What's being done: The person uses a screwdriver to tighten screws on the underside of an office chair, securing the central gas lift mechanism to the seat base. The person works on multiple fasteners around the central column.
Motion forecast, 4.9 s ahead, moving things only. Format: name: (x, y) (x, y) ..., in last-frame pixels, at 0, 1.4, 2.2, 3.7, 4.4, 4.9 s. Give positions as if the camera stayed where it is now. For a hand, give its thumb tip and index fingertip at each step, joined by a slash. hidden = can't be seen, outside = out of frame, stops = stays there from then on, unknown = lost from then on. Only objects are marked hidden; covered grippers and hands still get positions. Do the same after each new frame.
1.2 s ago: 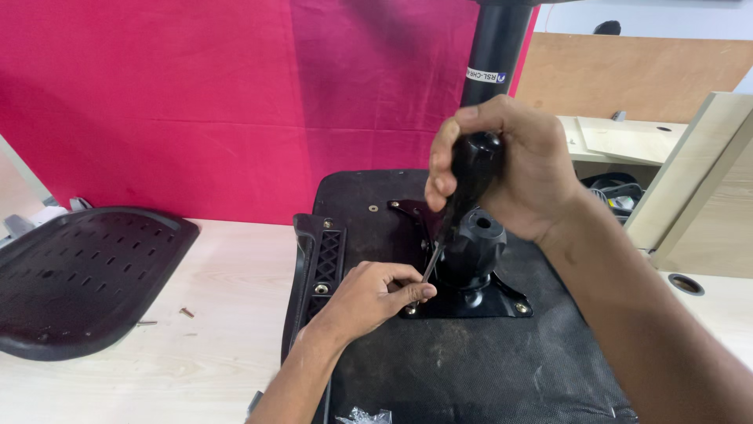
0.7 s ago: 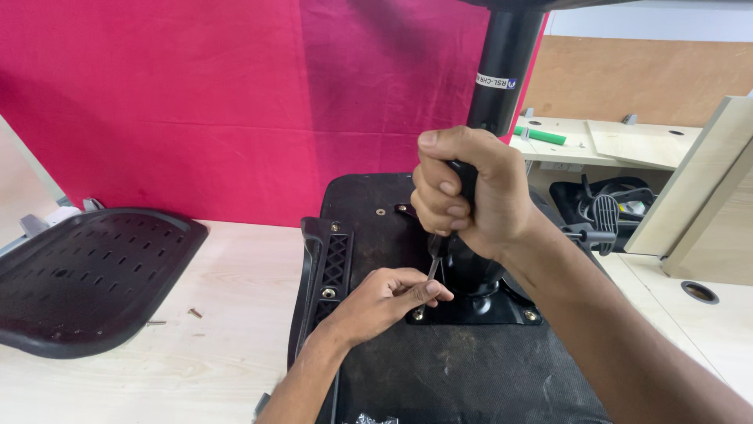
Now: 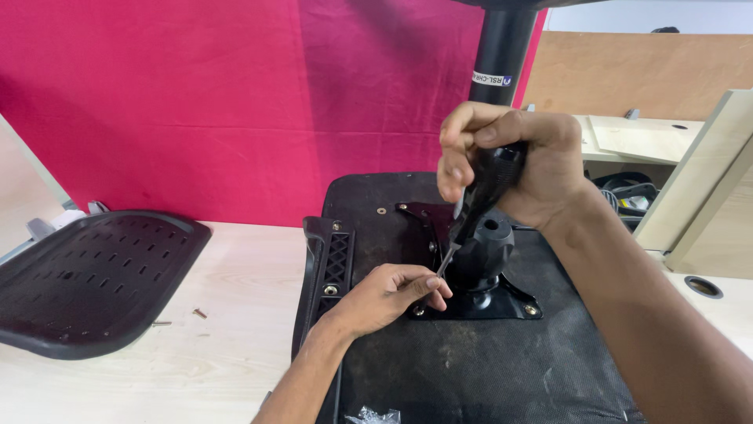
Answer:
black-handled screwdriver: (473, 212) (464, 222) (461, 217) (411, 127) (410, 135) (416, 138)
left hand: (440, 279)/(448, 297) (434, 278)/(445, 301) (431, 274)/(442, 299) (411, 190)/(416, 191) (410, 191)/(414, 193) (409, 194)/(414, 199)
right hand: (486, 136)/(466, 150) (484, 102)/(507, 159) (468, 101)/(499, 152) (394, 89)/(414, 59) (410, 91)/(410, 64) (409, 95)/(426, 71)

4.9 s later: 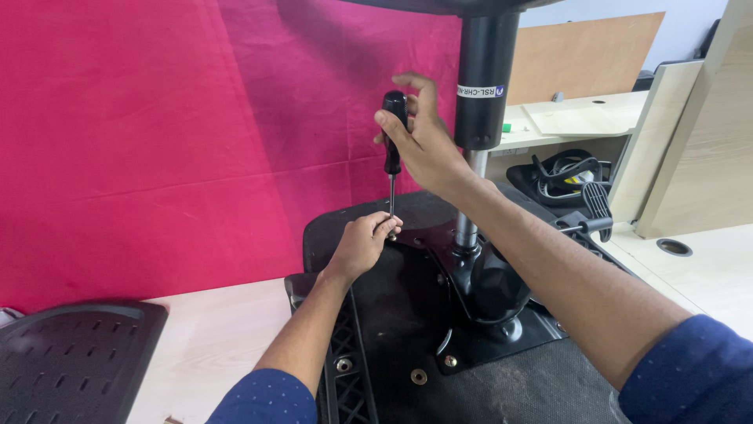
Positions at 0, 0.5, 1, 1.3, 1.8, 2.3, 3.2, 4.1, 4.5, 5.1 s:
right hand: (383, 114)/(394, 85) (370, 121)/(390, 97) (382, 114)/(375, 94) (377, 112)/(396, 89) (381, 105)/(394, 96) (380, 114)/(383, 98) (369, 120)/(393, 103) (388, 111)/(380, 79) (371, 115)/(391, 93) (389, 111)/(377, 89)

